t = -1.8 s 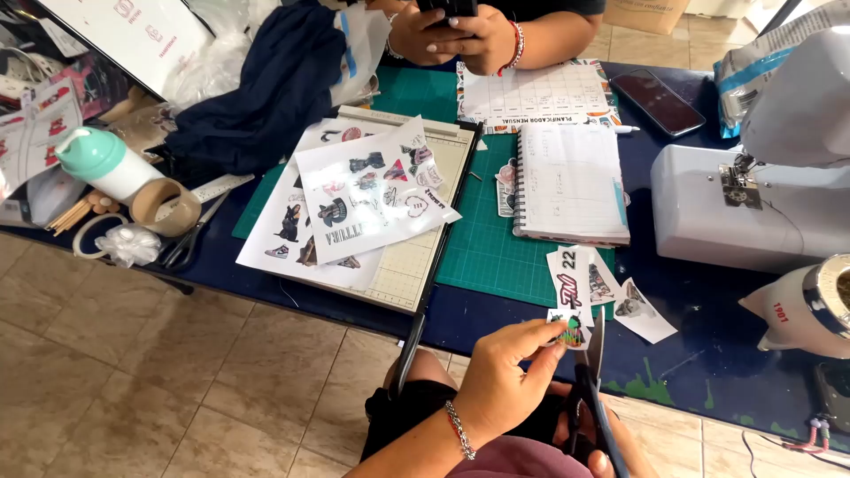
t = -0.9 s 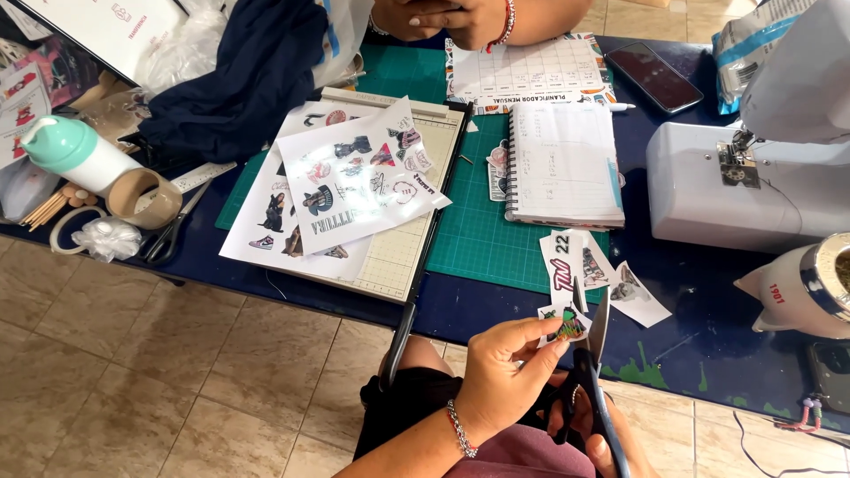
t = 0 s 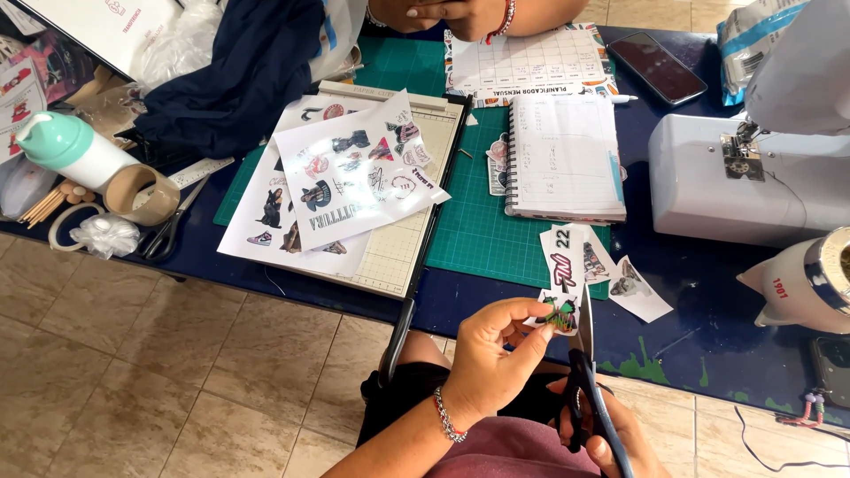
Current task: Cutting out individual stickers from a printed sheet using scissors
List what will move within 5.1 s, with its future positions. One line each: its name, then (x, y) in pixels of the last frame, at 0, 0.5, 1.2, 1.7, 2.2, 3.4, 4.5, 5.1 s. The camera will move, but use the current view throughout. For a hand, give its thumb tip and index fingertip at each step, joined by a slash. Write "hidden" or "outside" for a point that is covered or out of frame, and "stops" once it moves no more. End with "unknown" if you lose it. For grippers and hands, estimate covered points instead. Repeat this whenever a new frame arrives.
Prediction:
green butterfly sticker: (560, 315) (558, 315) (568, 324) (569, 324) (571, 328) (584, 332) (555, 323) (553, 323)
left hand: (550, 328)/(549, 312) (551, 327)/(550, 307) (563, 336)/(560, 318) (563, 336)/(560, 318) (562, 339)/(564, 320) (579, 352)/(574, 334) (557, 332)/(558, 313) (557, 332)/(556, 312)
right hand: (596, 441)/(552, 388) (593, 443)/(550, 392) (600, 439)/(552, 385) (597, 436)/(553, 389) (600, 439)/(553, 375) (598, 437)/(571, 416) (596, 436)/(552, 374) (593, 436)/(551, 373)

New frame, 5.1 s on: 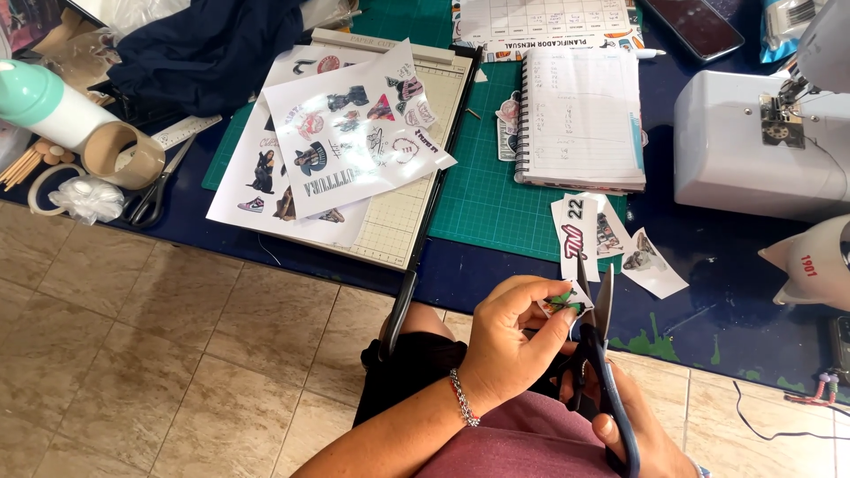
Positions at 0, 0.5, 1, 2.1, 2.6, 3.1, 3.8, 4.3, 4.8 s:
large scissors with dark blue handles: (594, 340) (593, 341) (590, 342) (578, 351) (588, 347) (594, 342) (584, 347) stops
left hand: (570, 312)/(570, 290) (569, 315)/(569, 292) (561, 308)/(552, 273) (556, 287)/(543, 271) (562, 300)/(543, 284) (567, 306)/(547, 296) (554, 285)/(540, 279) (550, 283)/(537, 270) (558, 296)/(541, 271)
right hand: (603, 419)/(558, 351) (603, 420)/(557, 353) (600, 419)/(550, 353) (595, 426)/(546, 371) (606, 423)/(547, 358) (608, 416)/(552, 355) (598, 422)/(552, 369) (593, 426)/(563, 408) (599, 424)/(548, 363)

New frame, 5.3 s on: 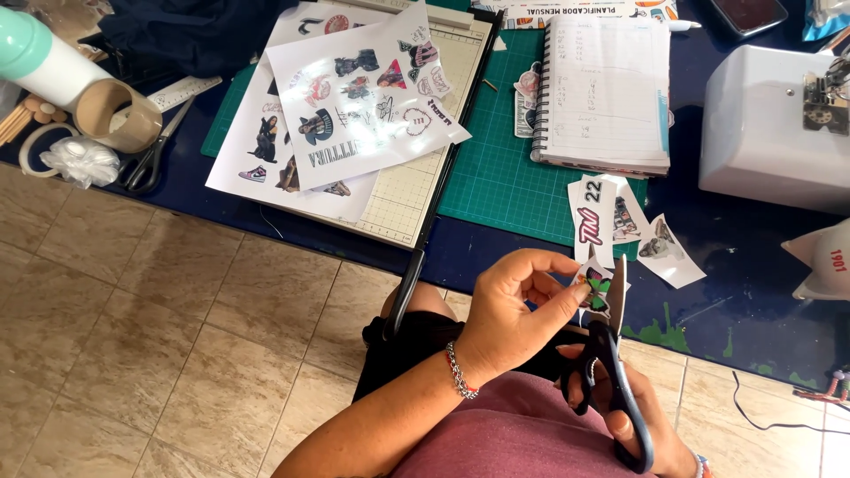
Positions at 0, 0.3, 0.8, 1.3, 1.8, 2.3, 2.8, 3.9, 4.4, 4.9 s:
green butterfly sticker: (595, 288) (603, 297) (621, 305) (642, 311) (661, 310) (663, 308) (646, 304) (611, 295) (599, 289) (602, 306)
large scissors with dark blue handles: (606, 336) (613, 341) (628, 343) (638, 346) (647, 346) (646, 344) (639, 340) (627, 337) (618, 337) (618, 338)
left hand: (584, 290)/(576, 273) (589, 299)/(596, 257) (604, 296)/(607, 277) (623, 312)/(614, 303) (639, 321)/(621, 319) (643, 321)/(623, 317) (620, 308)/(607, 300) (607, 295)/(594, 273) (591, 279)/(587, 261) (596, 298)/(592, 289)
right hand: (620, 417)/(560, 349) (626, 423)/(567, 356) (642, 430)/(575, 351) (646, 429)/(587, 350) (645, 425)/(597, 383) (643, 421)/(595, 384) (638, 418)/(588, 346) (629, 418)/(582, 355) (622, 418)/(580, 359) (631, 419)/(572, 346)

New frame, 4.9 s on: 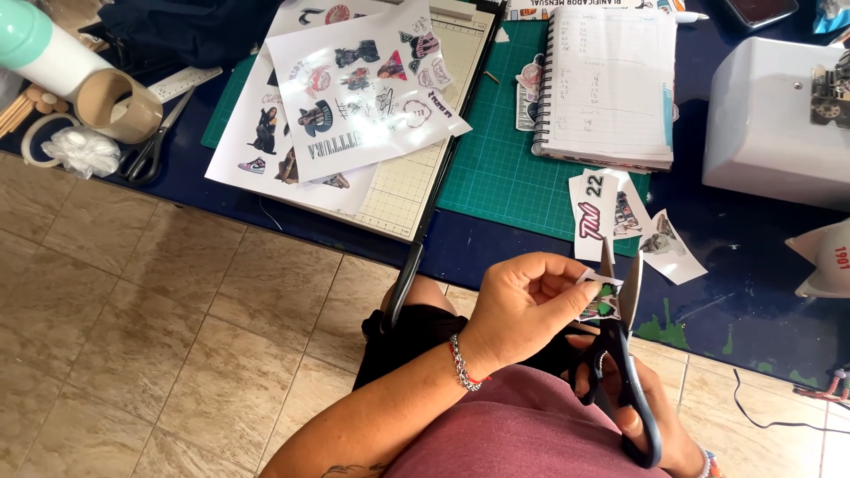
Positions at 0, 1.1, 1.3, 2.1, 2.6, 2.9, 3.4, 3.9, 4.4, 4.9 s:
green butterfly sticker: (600, 299) (593, 298) (600, 310) (617, 314) (610, 308) (602, 303) (591, 287) (583, 275) (583, 268) (592, 280)
left hand: (594, 291)/(590, 282) (588, 281)/(589, 256) (598, 295)/(595, 284) (606, 303)/(602, 299) (601, 295)/(596, 284) (592, 288)/(590, 276) (596, 291)/(576, 256) (582, 271)/(559, 243) (586, 266)/(571, 248) (592, 282)/(575, 265)
right hand: (627, 412)/(569, 340) (618, 413)/(570, 349) (628, 414)/(569, 338) (633, 409)/(575, 338) (626, 405)/(575, 341) (625, 403)/(574, 343) (622, 406)/(577, 344) (619, 412)/(572, 351) (614, 412)/(570, 359) (622, 411)/(562, 341)

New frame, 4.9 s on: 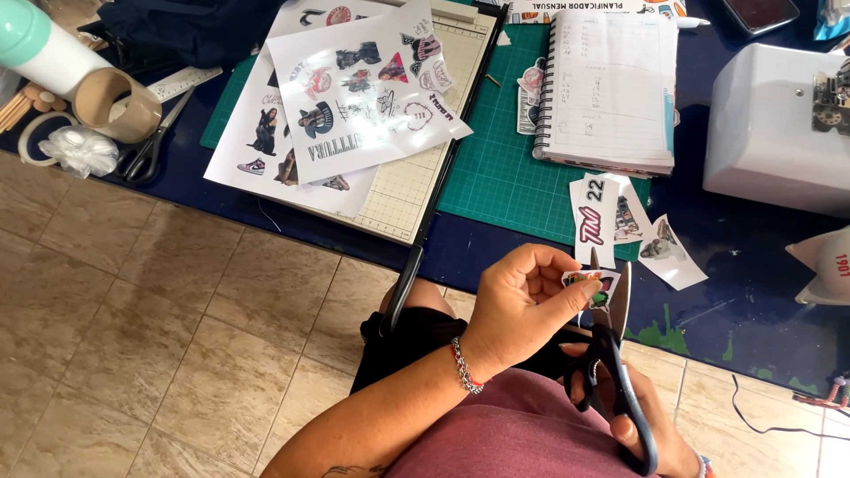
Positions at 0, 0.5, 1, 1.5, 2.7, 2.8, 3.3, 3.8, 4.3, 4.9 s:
green butterfly sticker: (594, 288) (593, 289) (593, 288) (602, 294) (596, 292) (601, 295) (606, 293) (601, 288) (601, 284) (583, 271)
left hand: (594, 290)/(577, 272) (594, 290)/(573, 277) (590, 286)/(577, 270) (600, 296)/(586, 281) (596, 287)/(582, 274) (596, 292)/(583, 281) (600, 292)/(593, 280) (597, 285)/(590, 271) (601, 290)/(592, 270) (591, 281)/(579, 254)
right hand: (624, 421)/(563, 348) (624, 416)/(565, 353) (623, 417)/(569, 356) (628, 416)/(567, 347) (622, 414)/(569, 350) (625, 413)/(571, 349) (628, 407)/(575, 347) (620, 404)/(577, 348) stops

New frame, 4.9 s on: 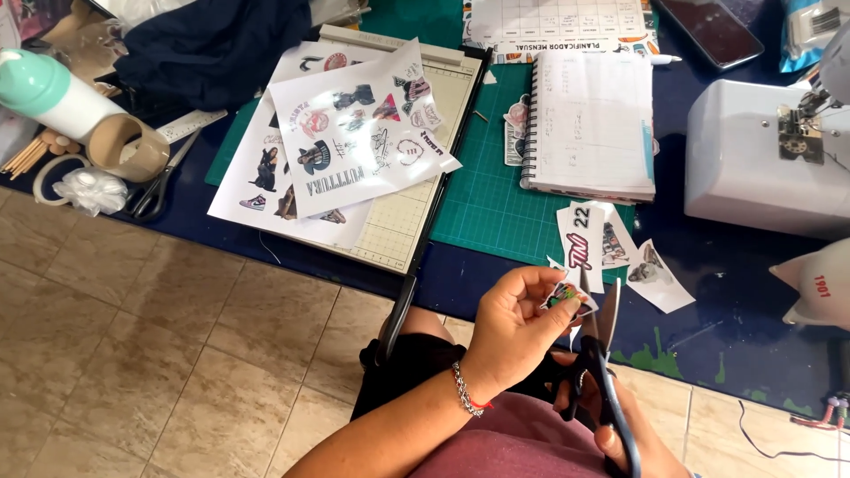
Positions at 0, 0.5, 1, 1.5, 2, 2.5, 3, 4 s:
green butterfly sticker: (568, 297) (566, 304) (569, 306) (574, 302) (575, 302) (577, 307) (583, 315) (593, 319)
left hand: (577, 307)/(564, 281) (579, 313)/(570, 294) (580, 317)/(572, 297) (574, 309)/(565, 290) (572, 303)/(562, 290) (573, 309)/(565, 293) (582, 320)/(575, 304) (590, 323)/(580, 312)
right hand: (604, 429)/(553, 357) (604, 433)/(552, 359) (604, 431)/(553, 364) (609, 434)/(557, 368) (604, 433)/(558, 375) (604, 440)/(555, 374) (612, 442)/(551, 365) (612, 427)/(566, 361)

